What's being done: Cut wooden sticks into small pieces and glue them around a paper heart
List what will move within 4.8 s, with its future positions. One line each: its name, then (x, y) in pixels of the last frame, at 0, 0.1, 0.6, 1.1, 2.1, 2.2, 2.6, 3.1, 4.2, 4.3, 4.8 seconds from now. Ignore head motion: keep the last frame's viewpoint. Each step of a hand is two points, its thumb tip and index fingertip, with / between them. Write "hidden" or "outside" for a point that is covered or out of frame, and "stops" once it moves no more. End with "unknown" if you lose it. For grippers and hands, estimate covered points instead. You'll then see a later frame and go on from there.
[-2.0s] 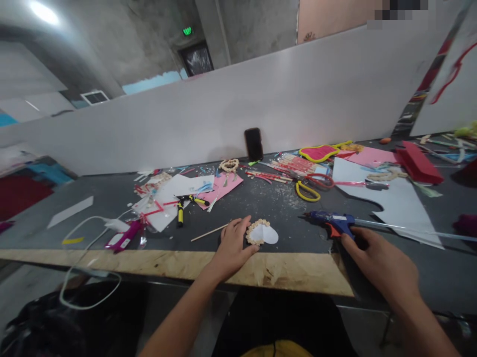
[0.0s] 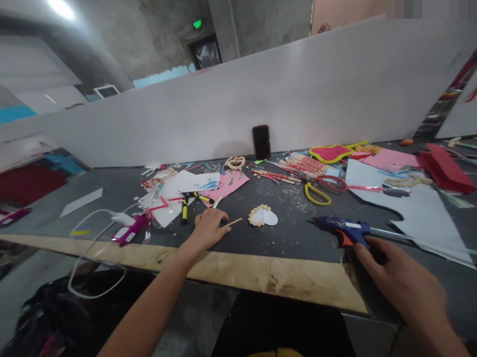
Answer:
thin wooden stick: (227, 225) (226, 225) (217, 212) (204, 213) stops
blue hot glue gun: (346, 229) (346, 229) (345, 229) (345, 229) (325, 224) (327, 221) (341, 221) (323, 225) (315, 229) stops
small pale green tassel: (218, 201) (218, 201) (218, 201) hidden hidden hidden hidden hidden (254, 178) (260, 183) (259, 189)
left hand: (228, 225)/(228, 219) (225, 226)/(225, 226) (214, 214)/(217, 212) (244, 209)/(248, 201) (223, 216)/(224, 210) (218, 207)/(219, 202) (230, 205)/(230, 202) (219, 197)/(220, 196) (256, 182)/(258, 184) (255, 183)/(256, 182) (255, 189)/(259, 191)
right hand: (357, 242)/(365, 242) (358, 242)/(365, 242) (357, 241)/(363, 242) (350, 239)/(361, 241) (329, 238)/(339, 231) (331, 238)/(342, 229) (337, 240)/(353, 231) (327, 241)/(347, 223) (254, 171)/(253, 176) (256, 170)/(256, 176) (254, 189)/(256, 191)

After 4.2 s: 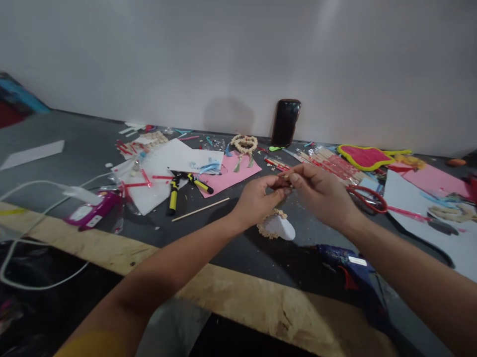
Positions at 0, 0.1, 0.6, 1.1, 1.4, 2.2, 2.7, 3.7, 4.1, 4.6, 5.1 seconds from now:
small pale green tassel: (285, 182) (294, 192) (284, 198) (295, 207) (284, 196) (271, 184) (250, 184) (272, 180) hidden hidden hidden
left hand: (287, 188)/(288, 190) (284, 188)/(283, 185) (277, 193)/(281, 195) (274, 191)/(274, 194) (263, 178)/(263, 184) (242, 153)/(243, 164) (212, 152)/(212, 162) (267, 178)/(262, 184) (271, 208)/(274, 210) (271, 209)/(273, 212) (272, 212)/(276, 214)
right hand: (292, 174)/(285, 180) (291, 172)/(288, 179) (277, 193)/(277, 195) (276, 192)/(278, 195) (286, 199)/(282, 197) (271, 195)/(262, 183) (241, 195)/(242, 192) (268, 177)/(272, 186) (285, 205)/(283, 210) stops

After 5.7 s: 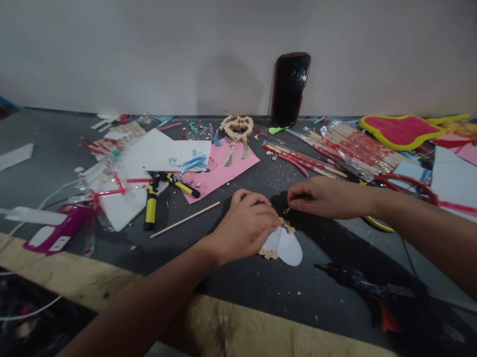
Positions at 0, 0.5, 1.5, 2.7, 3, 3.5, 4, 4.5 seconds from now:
small pale green tassel: (288, 209) (290, 220) hidden hidden hidden hidden hidden hidden
left hand: (275, 225)/(282, 227) (281, 227)/(281, 224) (270, 217)/(271, 224) (267, 225)/(277, 229) (267, 234)/(281, 236) (270, 237)/(283, 236) (272, 233)/(278, 234) (274, 231)/(279, 233)
right hand: (292, 206)/(294, 213) (296, 217)/(293, 222) (283, 218)/(283, 226) (293, 222)/(288, 226) stops

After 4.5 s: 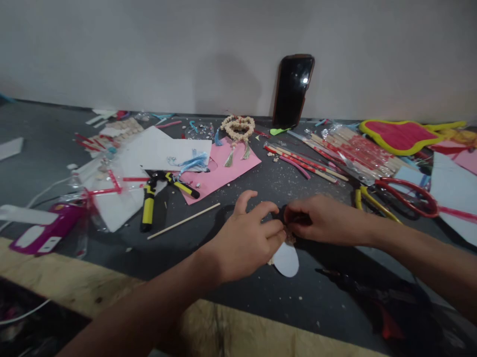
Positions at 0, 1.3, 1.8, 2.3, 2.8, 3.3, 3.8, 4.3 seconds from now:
white paper heart edged with wood pieces: (283, 256) (284, 256) (284, 256) (280, 251) (279, 248) (280, 253) (281, 251) (276, 235)
left hand: (276, 235)/(281, 236) (277, 236)/(283, 237) (276, 237)/(280, 238) (272, 230)/(278, 230) (276, 226)/(274, 228) (277, 229)/(273, 228) (276, 232)/(273, 229) (271, 217)/(262, 210)
right hand: (295, 225)/(291, 230) (295, 224)/(290, 228) (292, 224)/(289, 227) (298, 225)/(284, 222) (298, 212)/(288, 213) (298, 212)/(292, 216) (325, 165)/(319, 145) outside

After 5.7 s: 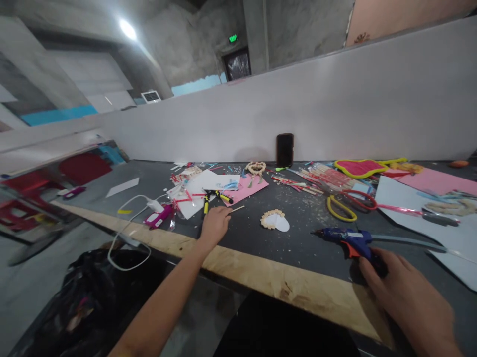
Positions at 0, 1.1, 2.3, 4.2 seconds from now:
thin wooden stick: (233, 210) (246, 233) (238, 245) (242, 245)
blue hot glue gun: (350, 241) (336, 249) (336, 248) hidden
left hand: (229, 217)/(232, 213) (262, 230)/(264, 230) (254, 246)/(256, 243) (250, 243)/(258, 241)
right hand: (360, 255)/(361, 251) (351, 266)/(354, 258) (346, 268)/(355, 261) (331, 200)/(336, 194)

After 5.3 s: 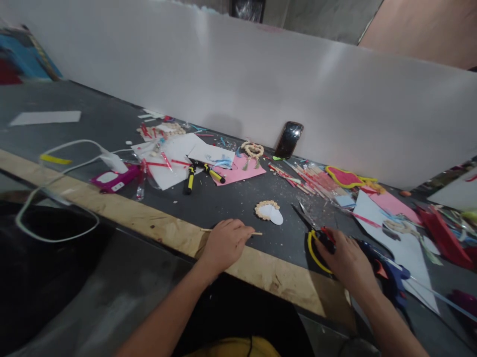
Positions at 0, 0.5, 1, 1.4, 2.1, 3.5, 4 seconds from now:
thin wooden stick: (233, 232) (230, 232) (288, 261) (295, 264) (294, 282) (286, 287) (285, 285)
scissors with red and yellow handles: (315, 234) (317, 238) (368, 301) (316, 296) (312, 303) (302, 299) (302, 297)
left hand: (248, 234)/(255, 232) (250, 236)/(252, 236) (293, 260)/(296, 260) (300, 267)/(301, 266) (299, 275)/(298, 285) (289, 279)/(290, 295) (285, 279)/(288, 287)
right hand: (318, 239)/(323, 231) (321, 244)/(327, 235) (342, 299)/(350, 270) (296, 313)/(311, 278) (294, 321)/(303, 275) (307, 307)/(303, 298) (288, 312)/(302, 299)

